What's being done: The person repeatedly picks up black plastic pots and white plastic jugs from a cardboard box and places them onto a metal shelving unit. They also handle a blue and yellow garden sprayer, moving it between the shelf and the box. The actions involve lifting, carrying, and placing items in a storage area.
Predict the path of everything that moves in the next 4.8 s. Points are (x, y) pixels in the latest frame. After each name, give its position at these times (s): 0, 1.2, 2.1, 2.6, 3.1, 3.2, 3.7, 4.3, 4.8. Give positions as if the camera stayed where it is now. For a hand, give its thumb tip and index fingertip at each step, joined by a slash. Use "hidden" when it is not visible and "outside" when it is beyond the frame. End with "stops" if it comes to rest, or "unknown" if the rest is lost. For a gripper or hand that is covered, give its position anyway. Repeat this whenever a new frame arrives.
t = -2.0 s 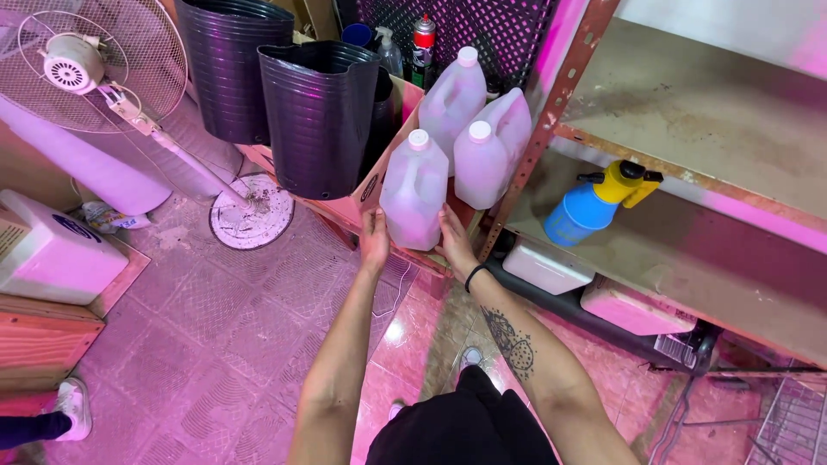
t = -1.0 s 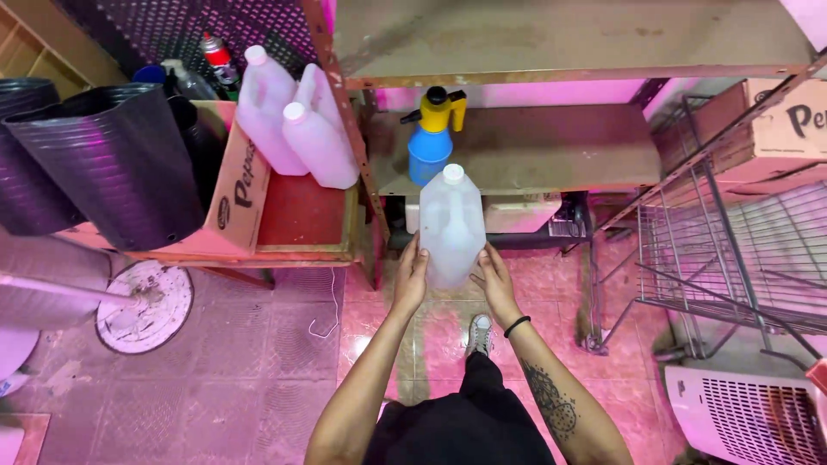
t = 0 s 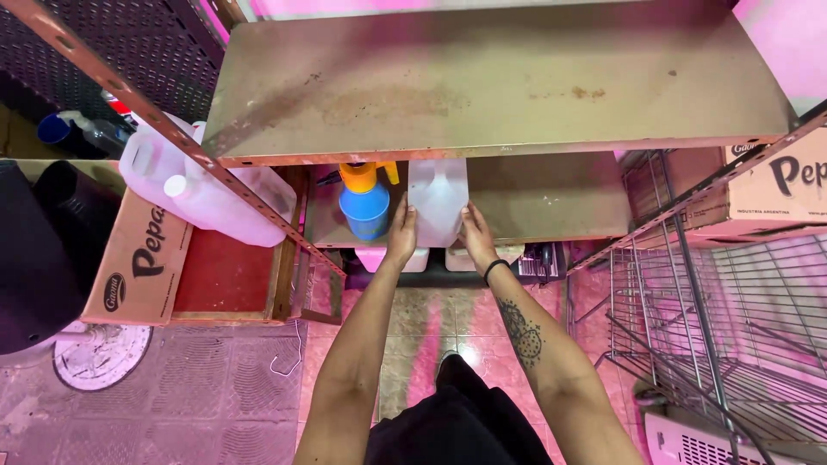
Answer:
white plastic jug with label: (235, 204) (235, 204) (226, 187) (237, 189) (196, 260) (199, 279) (304, 327) (481, 295) (523, 219)
left hand: (413, 206)/(407, 190) (224, 340)/(234, 319) (193, 224)/(197, 209) (197, 208)/(210, 197) (161, 294)/(166, 274) (166, 315)/(171, 294) (274, 360)/(270, 332) (452, 314)/(445, 286) (497, 238)/(486, 222)
right hand: (462, 206)/(466, 197) (305, 329)/(320, 306) (229, 237)/(257, 217) (231, 228)/(263, 207) (211, 285)/(235, 257) (218, 305)/(241, 274) (333, 350)/(346, 322) (508, 325)/(517, 305) (549, 243)/(552, 231)

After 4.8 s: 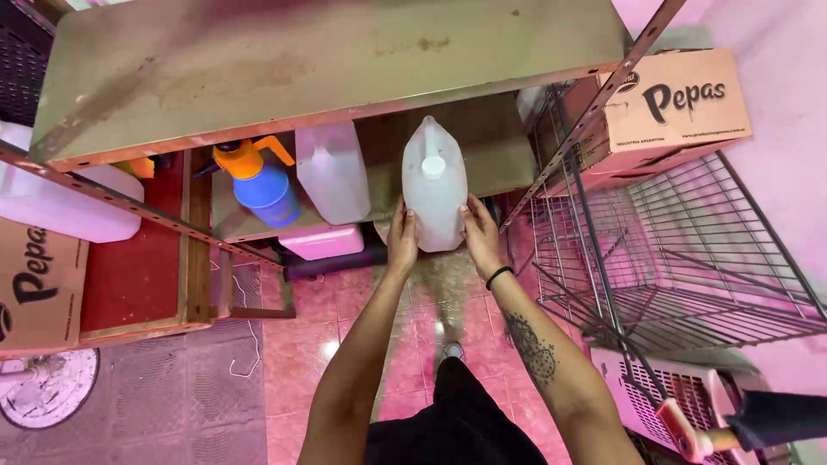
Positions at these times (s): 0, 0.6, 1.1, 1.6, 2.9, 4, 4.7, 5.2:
white plastic jug with label: (434, 185) (431, 156) stops
rounded white plastic jug: (65, 198) (65, 198) (65, 198) (65, 198) (65, 198) (33, 215) (115, 340) (335, 307)
left hand: (411, 208)/(401, 193) (409, 172)/(400, 162) (353, 254)/(362, 243) (139, 356)/(166, 338) (26, 221)/(34, 216) (46, 257)/(63, 252) (130, 369)/(130, 342) (328, 340)/(317, 312)
right hand: (460, 205)/(465, 192) (456, 165)/(461, 155) (439, 229)/(448, 212) (280, 313)/(288, 287) (88, 209)/(112, 191) (55, 222)/(99, 209) (180, 343)/(198, 307) (388, 324)/(393, 297)

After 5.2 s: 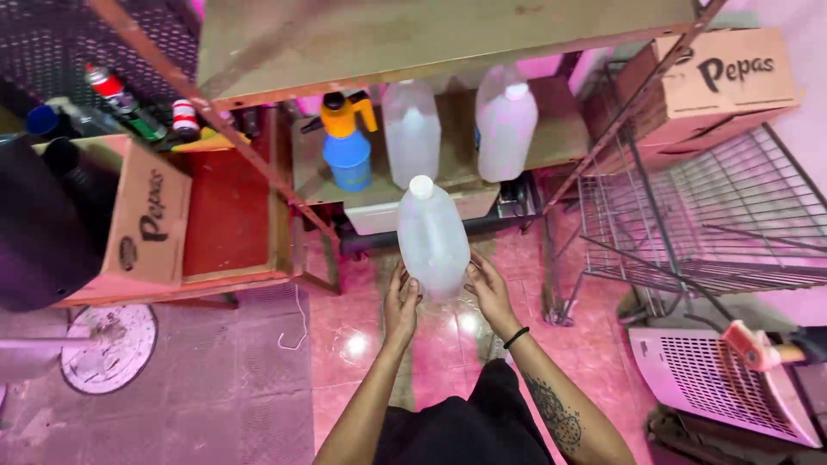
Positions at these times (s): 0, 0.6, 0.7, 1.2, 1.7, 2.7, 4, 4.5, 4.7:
rounded white plastic jug: (433, 240) (576, 154) (578, 141) (574, 111) (574, 97) (563, 117) stops
dented black plastic pot: (36, 226) (36, 226) (36, 226) (36, 226) (36, 226) (36, 226) (27, 218) outside outside
left hand: (415, 279)/(401, 257) (553, 184)/(539, 166) (553, 171)/(541, 155) (554, 130)/(540, 119) (556, 118)/(541, 113) (261, 310)/(248, 289) outside outside outside
right hand: (469, 265)/(470, 245) (607, 179)/(607, 167) (609, 164)/(609, 153) (605, 120)/(603, 113) (603, 114)/(603, 110) (354, 251)/(344, 236) (68, 232)/(92, 205) (51, 235)/(61, 204) (84, 239)/(79, 202)

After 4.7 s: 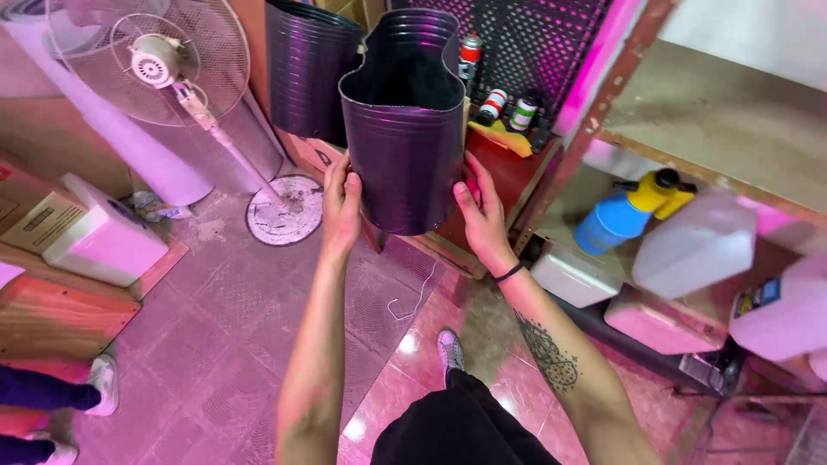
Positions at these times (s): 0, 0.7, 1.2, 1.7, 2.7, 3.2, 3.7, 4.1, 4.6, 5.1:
dented black plastic pot: (404, 127) (715, 163) (738, 86) (733, 39) (708, 78) stops
round black plastic pot: (310, 71) (310, 71) (310, 71) (310, 71) (310, 71) (310, 71) (310, 71) (314, 74) (315, 75) (300, 91)
left hand: (351, 173)/(350, 148) (615, 194)/(608, 147) (650, 135)/(633, 94) (664, 83)/(634, 59) (453, 234)/(448, 206) (288, 243)/(287, 221) (249, 137)/(250, 125) (257, 84)/(258, 79) (268, 80)/(277, 79) (265, 144)/(257, 119)
right hand: (457, 182)/(466, 153) (727, 223)/(771, 186) (746, 149)/(774, 123) (724, 115)/(755, 91) (539, 237)/(550, 210) (402, 234)/(407, 209) (346, 163)/(354, 144) (332, 134)/(352, 121) (328, 122)/(353, 112) (347, 146)/(365, 116)

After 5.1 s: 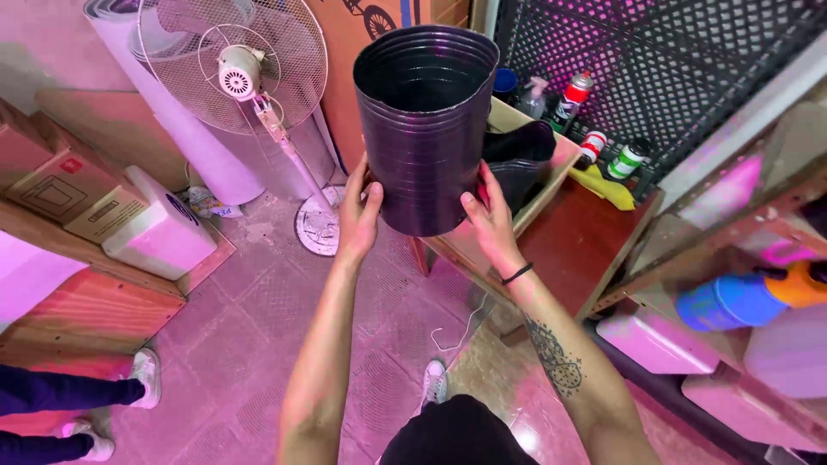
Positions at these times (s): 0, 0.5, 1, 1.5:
round black plastic pot: (424, 130) (666, 241) outside outside
left hand: (375, 183)/(367, 153) (584, 302)/(559, 238) outside outside
right hand: (462, 192)/(481, 159) (694, 335)/(728, 282) outside outside

